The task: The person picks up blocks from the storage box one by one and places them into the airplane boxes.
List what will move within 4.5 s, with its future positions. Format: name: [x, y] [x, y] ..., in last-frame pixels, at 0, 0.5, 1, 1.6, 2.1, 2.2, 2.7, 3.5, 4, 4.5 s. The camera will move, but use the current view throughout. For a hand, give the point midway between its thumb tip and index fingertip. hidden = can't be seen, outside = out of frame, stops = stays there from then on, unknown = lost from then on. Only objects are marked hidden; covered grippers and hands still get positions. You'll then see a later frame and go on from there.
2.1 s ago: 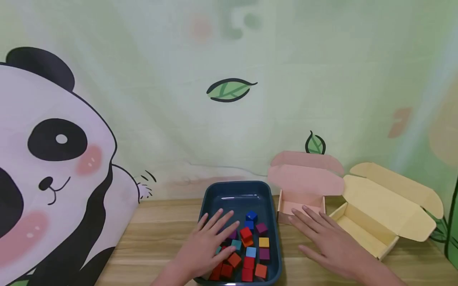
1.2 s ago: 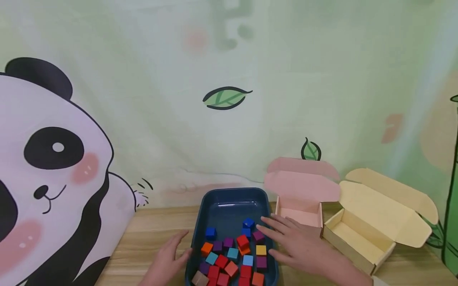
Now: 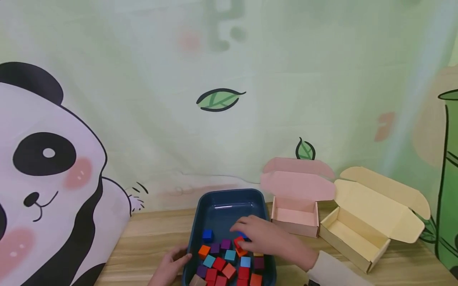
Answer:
red wooden cube: [239, 242] [239, 242] [237, 241] [240, 232] [263, 202] [269, 201] [280, 208] [278, 215] [278, 219] [273, 223]
right hand: [231, 230] [233, 233] [232, 238] [234, 228] [257, 200] [263, 199] [271, 202] [273, 213] [272, 214] [266, 217]

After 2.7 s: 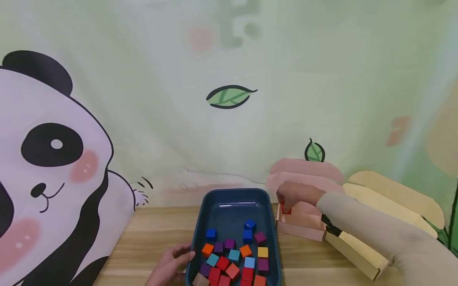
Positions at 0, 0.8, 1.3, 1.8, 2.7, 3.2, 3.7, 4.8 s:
red wooden cube: [286, 210] [284, 216] [283, 220] [279, 224] stops
blue wooden cube: [250, 225] [250, 225] [250, 225] [250, 225] [250, 225] [250, 225] [251, 223] [251, 210]
right hand: [277, 203] [279, 214] [277, 215] [272, 218] [250, 205] [238, 210] [240, 211] [245, 202]

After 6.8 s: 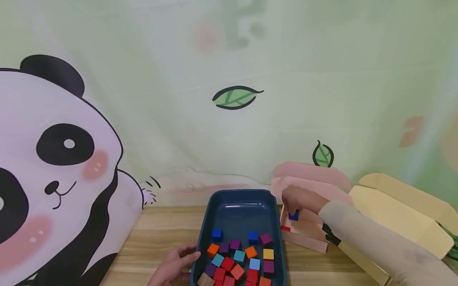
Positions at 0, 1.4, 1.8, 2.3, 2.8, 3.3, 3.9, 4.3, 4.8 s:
blue wooden cube: [293, 215] [286, 222] stops
blue wooden cube: [217, 234] [217, 234] [217, 234] [217, 234] [217, 234] [215, 234] [213, 234] [215, 233] [224, 226]
right hand: [282, 206] [281, 217] [280, 214] [262, 198] [232, 216] [212, 226] [213, 232] [214, 230] [219, 222]

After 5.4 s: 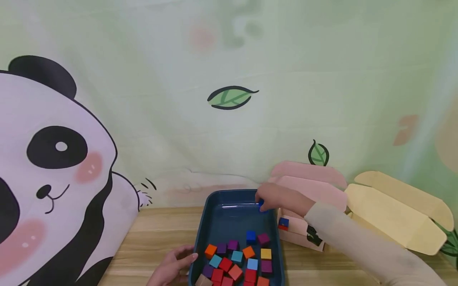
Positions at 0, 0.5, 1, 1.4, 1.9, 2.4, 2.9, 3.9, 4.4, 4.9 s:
blue wooden cube: [260, 205] [287, 206] [295, 213] [296, 217] [294, 228] stops
right hand: [254, 202] [275, 201] [284, 207] [286, 210] [283, 217] [282, 217] [282, 218] [247, 221] [242, 232] [242, 230]

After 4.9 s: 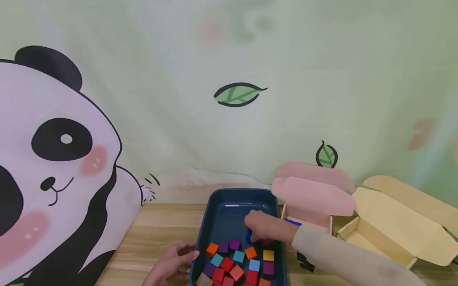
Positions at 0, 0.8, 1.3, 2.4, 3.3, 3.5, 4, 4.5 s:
blue wooden cube: [249, 236] [269, 206] [278, 206] [292, 214] [292, 218] stops
right hand: [245, 229] [262, 203] [270, 202] [283, 202] [285, 212] [286, 212] [285, 213] [260, 215]

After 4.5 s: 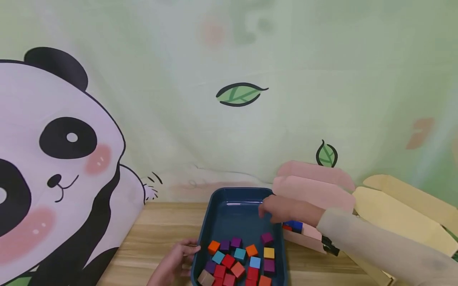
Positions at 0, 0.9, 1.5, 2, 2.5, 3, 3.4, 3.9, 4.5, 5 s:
purple wooden cube: [236, 243] [232, 240] [232, 238] [245, 223] [266, 205] [288, 203] [299, 211] [306, 224] [306, 227] [307, 229]
right hand: [260, 213] [230, 238] [229, 236] [239, 218] [259, 202] [278, 201] [290, 210] [297, 220] [293, 221] [265, 212]

